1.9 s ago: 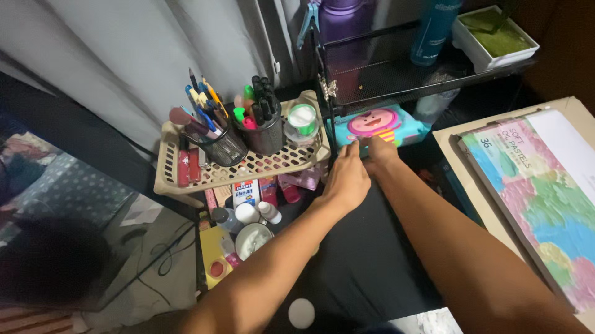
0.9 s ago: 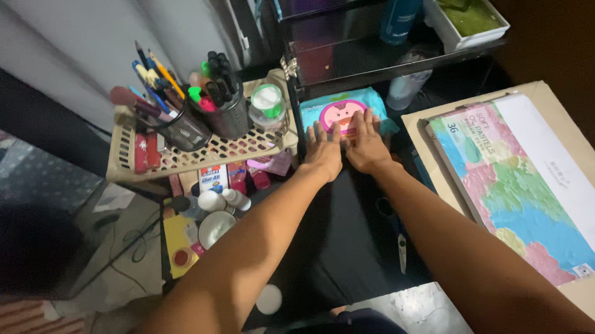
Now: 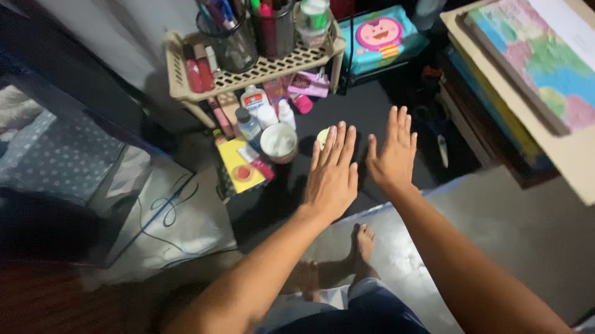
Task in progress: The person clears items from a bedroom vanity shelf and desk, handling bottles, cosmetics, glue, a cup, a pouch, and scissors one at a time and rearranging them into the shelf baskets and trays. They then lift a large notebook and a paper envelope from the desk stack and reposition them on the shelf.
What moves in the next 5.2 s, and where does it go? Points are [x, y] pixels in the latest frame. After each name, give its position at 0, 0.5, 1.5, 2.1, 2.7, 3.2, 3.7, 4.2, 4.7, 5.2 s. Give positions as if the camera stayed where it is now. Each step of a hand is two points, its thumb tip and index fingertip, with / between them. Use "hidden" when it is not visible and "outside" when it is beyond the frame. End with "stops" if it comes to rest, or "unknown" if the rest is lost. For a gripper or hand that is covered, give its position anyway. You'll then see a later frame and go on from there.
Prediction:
blue mouthwash bottle: [248, 125] [248, 125] [242, 119] [269, 95] [298, 112] [389, 32] outside outside outside outside
left hand: [353, 165]/[348, 128] [283, 182]/[263, 150] [234, 111]/[217, 95] [262, 92]/[254, 72] [295, 80]/[295, 65] [382, 45]/[387, 40] outside outside outside outside
right hand: [372, 138]/[396, 107] [337, 162]/[360, 132] [301, 127]/[314, 95] [246, 123]/[268, 87] [281, 118]/[300, 102] [410, 19]/[403, 1] outside outside outside outside

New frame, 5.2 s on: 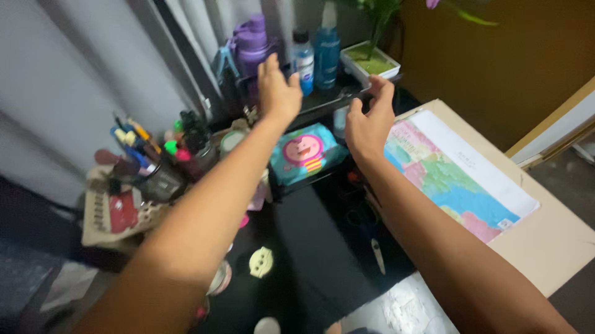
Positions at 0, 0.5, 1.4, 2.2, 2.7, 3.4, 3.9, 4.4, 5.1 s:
pink patterned cup: [219, 277] [219, 277] [219, 277] [228, 256] [279, 190] [277, 76] [269, 88] [270, 89] [269, 79]
left hand: [294, 75]/[274, 54] [267, 223]/[256, 193] [214, 298]/[171, 272] [221, 287]/[203, 268] [271, 210]/[248, 171] [294, 72]/[263, 26] [280, 89]/[260, 62] [280, 93]/[265, 54] [224, 195]/[201, 155]
right hand: [358, 101]/[371, 80] [301, 203]/[318, 173] [268, 298]/[284, 267] [254, 266]/[248, 256] [292, 221]/[278, 203] [321, 88]/[315, 78] [314, 95]/[302, 89] [315, 104]/[305, 91] [276, 211]/[287, 175]

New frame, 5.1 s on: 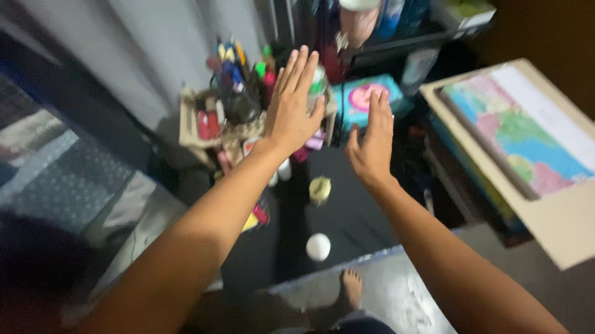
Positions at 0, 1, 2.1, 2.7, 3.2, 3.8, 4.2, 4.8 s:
pencil sharpener with pale yellow top: [320, 190] [320, 190] [368, 101] [397, 14] [381, 32] [359, 39] [358, 37] hidden
left hand: [320, 97]/[313, 51] [263, 199]/[253, 170] [376, 115]/[357, 93] [379, 7]/outside [364, 16]/[362, 6] [340, 13]/outside [326, 17]/outside [295, 181]/[286, 153]
right hand: [356, 126]/[377, 89] [307, 205]/[335, 173] [356, 119]/[384, 96] [384, 28]/outside [370, 45]/[397, 12] [351, 48]/[374, 27] [356, 41]/[377, 19] [322, 151]/[347, 114]

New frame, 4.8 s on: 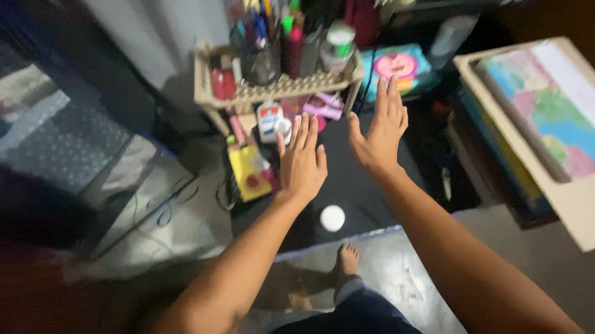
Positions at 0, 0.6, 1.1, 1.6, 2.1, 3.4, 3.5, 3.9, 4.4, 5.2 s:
small bottle with lime-green cap: [232, 145] [232, 145] [231, 141] [214, 138] [217, 96] [284, 64] stops
pink lotion tube: [319, 122] [319, 122] [319, 122] [319, 122] [319, 122] [319, 122] [319, 122] [319, 122] [317, 117] [324, 134]
left hand: [320, 148]/[313, 118] [232, 156]/[227, 158] [242, 143]/[227, 147] [228, 137]/[215, 146] [231, 101]/[223, 101] [296, 72]/[273, 64] [295, 73]/[272, 66] [291, 74]/[265, 67] [273, 108]/[266, 103] [274, 126]/[270, 118]
right hand: [352, 119]/[385, 79] [297, 185]/[317, 151] [276, 157]/[291, 120] [283, 153]/[297, 120] [293, 128]/[302, 106] [336, 91]/[340, 83] [338, 91]/[341, 83] [346, 100]/[349, 91] [319, 123]/[327, 112] [330, 152]/[340, 143]

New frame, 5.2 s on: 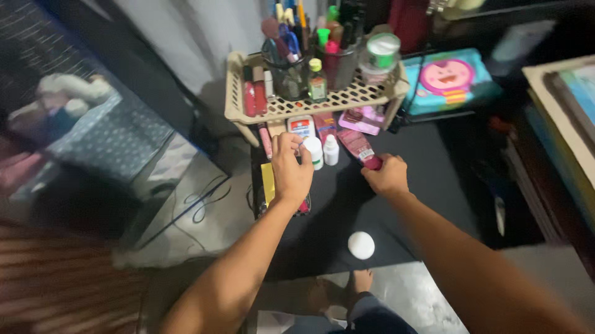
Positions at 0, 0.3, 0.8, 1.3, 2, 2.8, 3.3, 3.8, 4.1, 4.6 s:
pink lotion tube: [359, 148] [376, 172] [438, 85] outside outside outside outside stops
left hand: [303, 147]/[298, 139] [316, 158]/[314, 151] [434, 108]/[423, 97] outside outside outside [455, 53]/[456, 44] [346, 163]/[345, 154] [323, 170]/[322, 165] [275, 147]/[273, 140]
right hand: [364, 170]/[376, 160] [384, 193]/[391, 194] [415, 145]/[433, 130] [506, 22]/outside outside outside [497, 33]/outside [393, 160]/[415, 133] [363, 144]/[367, 146] [336, 137]/[350, 143]

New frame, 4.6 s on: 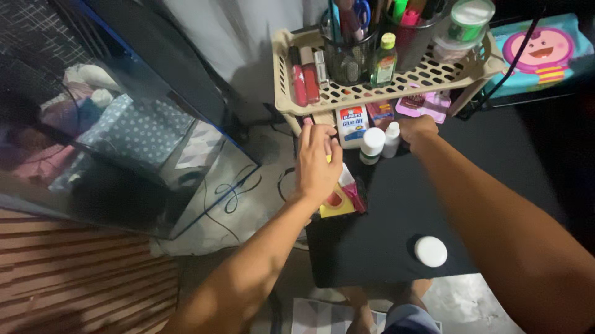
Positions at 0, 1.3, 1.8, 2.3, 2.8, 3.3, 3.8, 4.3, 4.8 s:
pink lotion tube with blue band: [382, 114] outside outside outside outside outside outside outside outside
left hand: [334, 141]/[331, 133] outside outside outside outside outside outside outside outside
right hand: [390, 124]/[405, 130] outside outside outside outside outside outside outside outside

